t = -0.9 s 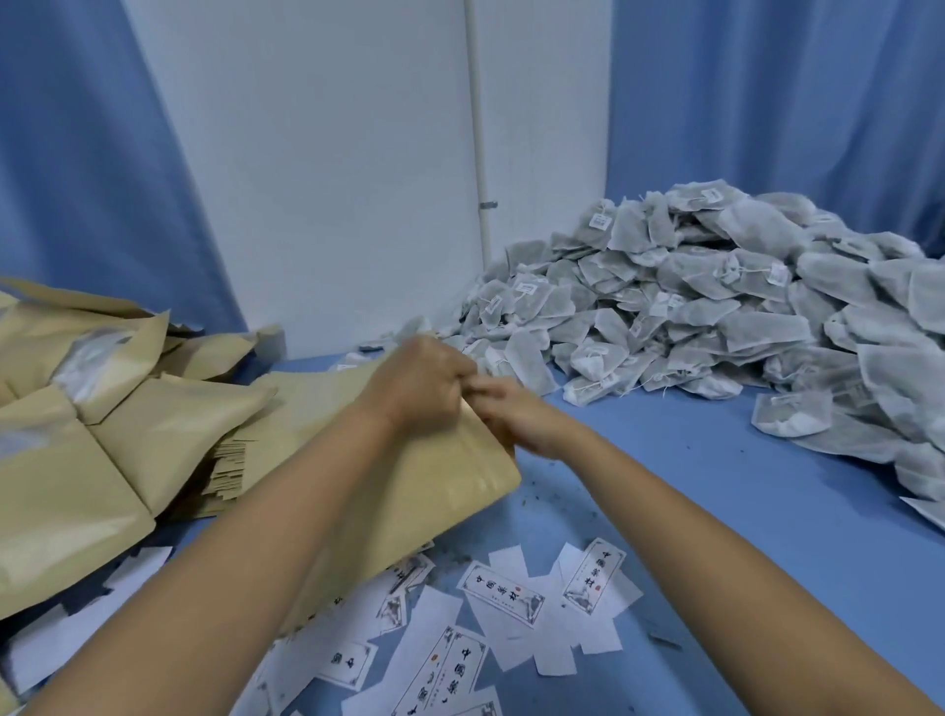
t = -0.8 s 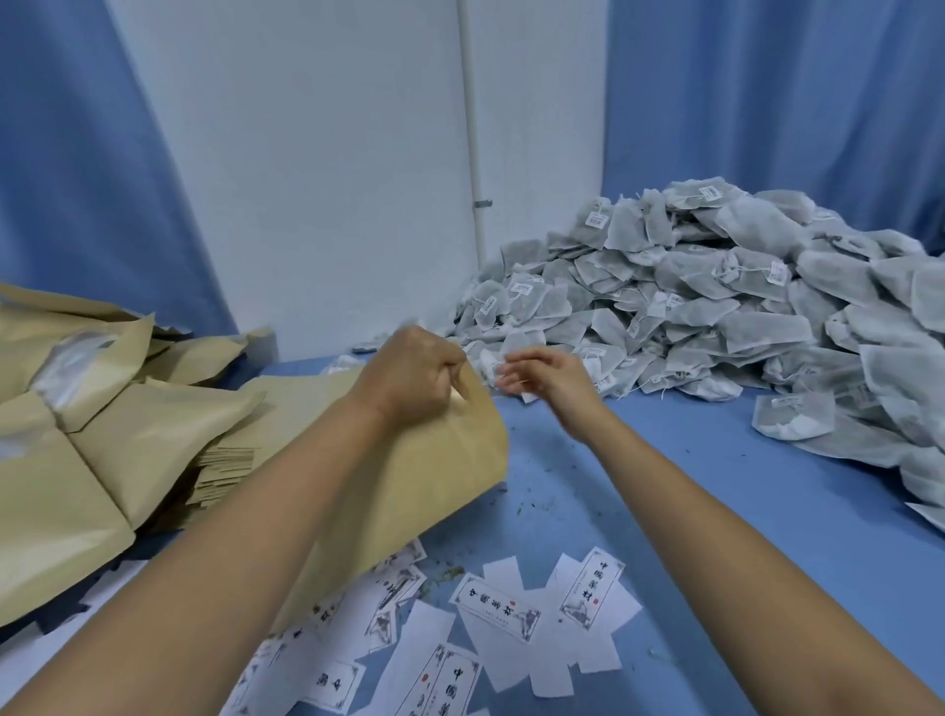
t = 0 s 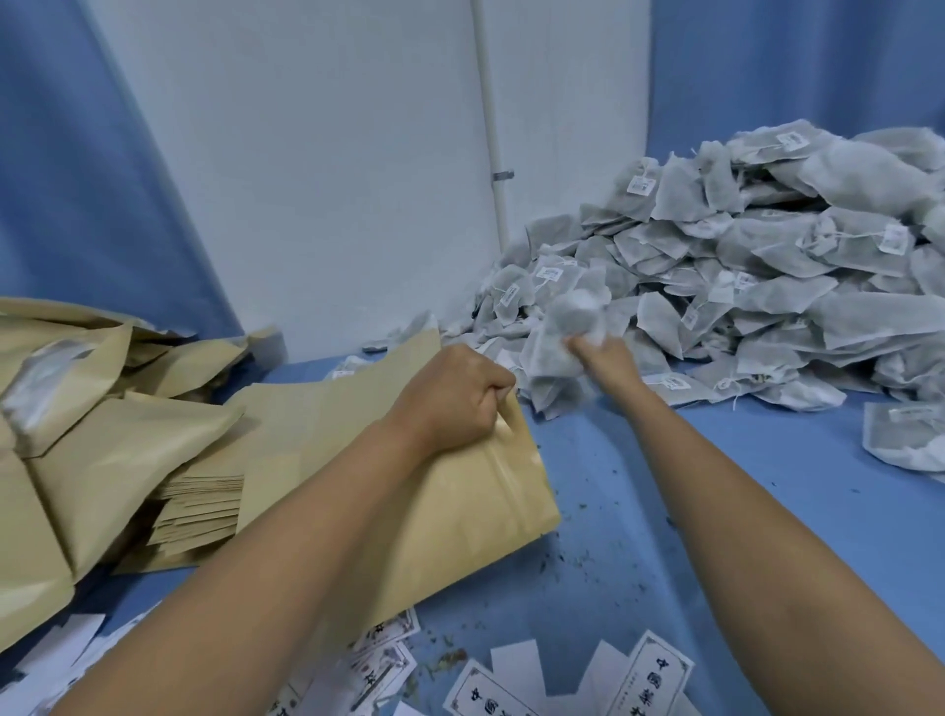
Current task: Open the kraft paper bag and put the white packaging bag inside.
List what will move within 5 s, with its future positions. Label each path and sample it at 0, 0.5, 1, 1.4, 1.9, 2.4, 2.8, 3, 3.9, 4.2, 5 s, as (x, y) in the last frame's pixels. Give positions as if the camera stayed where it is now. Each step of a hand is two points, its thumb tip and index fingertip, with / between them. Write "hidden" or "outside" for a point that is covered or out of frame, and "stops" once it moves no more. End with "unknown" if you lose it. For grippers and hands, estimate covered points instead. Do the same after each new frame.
kraft paper bag: (436, 517) (404, 526) (349, 608) (234, 675) (116, 586) (82, 679) (45, 679) (55, 665) (145, 683) (137, 673) (243, 379)
bunch of white sachets: (564, 351) (514, 378) (481, 453) (393, 529) hidden hidden hidden hidden hidden hidden hidden
left hand: (478, 395)/(482, 402) (444, 408)/(450, 413) (452, 417)/(425, 445) (317, 454)/(325, 483) (323, 495)/(334, 504) (134, 474)/(121, 485) (75, 480)/(70, 503) (92, 460)/(89, 481) (163, 469)/(171, 496) (144, 476)/(152, 499) (227, 458)/(128, 387)
right hand: (568, 336)/(571, 347) (518, 401)/(545, 360) (546, 459)/(506, 418) (445, 512)/(421, 482) (387, 516)/(385, 521) (301, 454)/(267, 476) (247, 659)/(278, 620) outside/(276, 671) (246, 449)/(201, 482) (243, 519)/(202, 503) (378, 372)/(353, 354)

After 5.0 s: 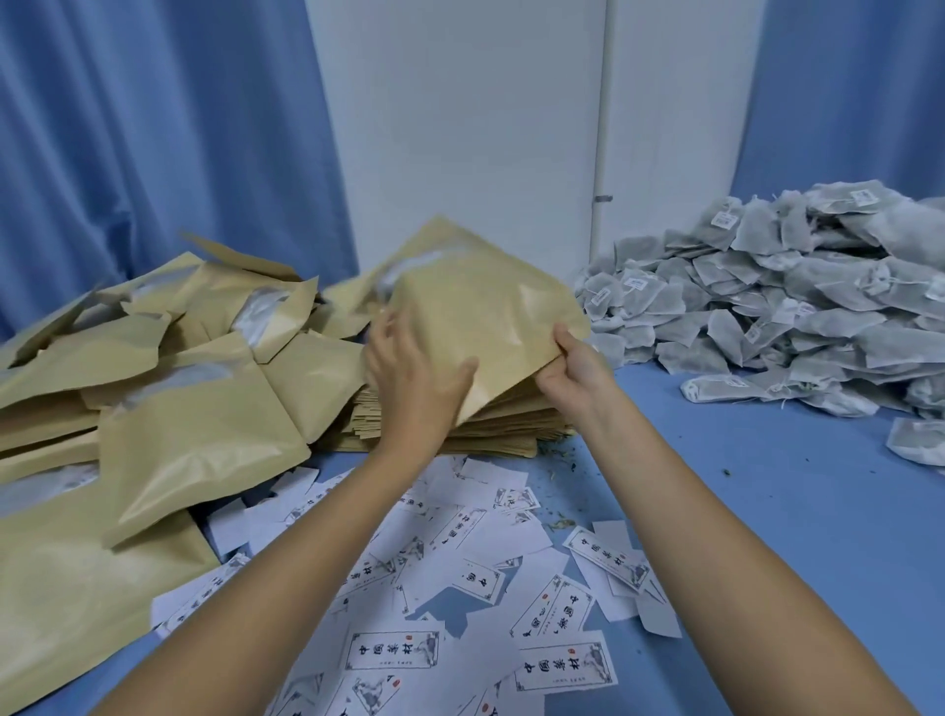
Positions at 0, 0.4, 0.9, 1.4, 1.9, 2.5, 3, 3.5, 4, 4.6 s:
kraft paper bag: (472, 317) (483, 395) (483, 401) (488, 399) (489, 399) (497, 400) (489, 400) (492, 399) (393, 336) (1, 411)
left hand: (470, 360)/(418, 311) (461, 440)/(455, 436) (459, 446)/(450, 439) (468, 446)/(463, 440) (469, 458)/(464, 450) (460, 452)/(467, 450) (447, 453)/(449, 460) (460, 462)/(459, 470) (333, 402)/(330, 420) outside
right hand: (548, 327)/(529, 314) (552, 422)/(559, 428) (534, 426)/(546, 431) (510, 440)/(522, 450) (498, 449)/(504, 456) (462, 476)/(482, 480) (538, 428)/(548, 428) (561, 426)/(575, 435) (480, 373)/(486, 353) (118, 422)/(127, 397)

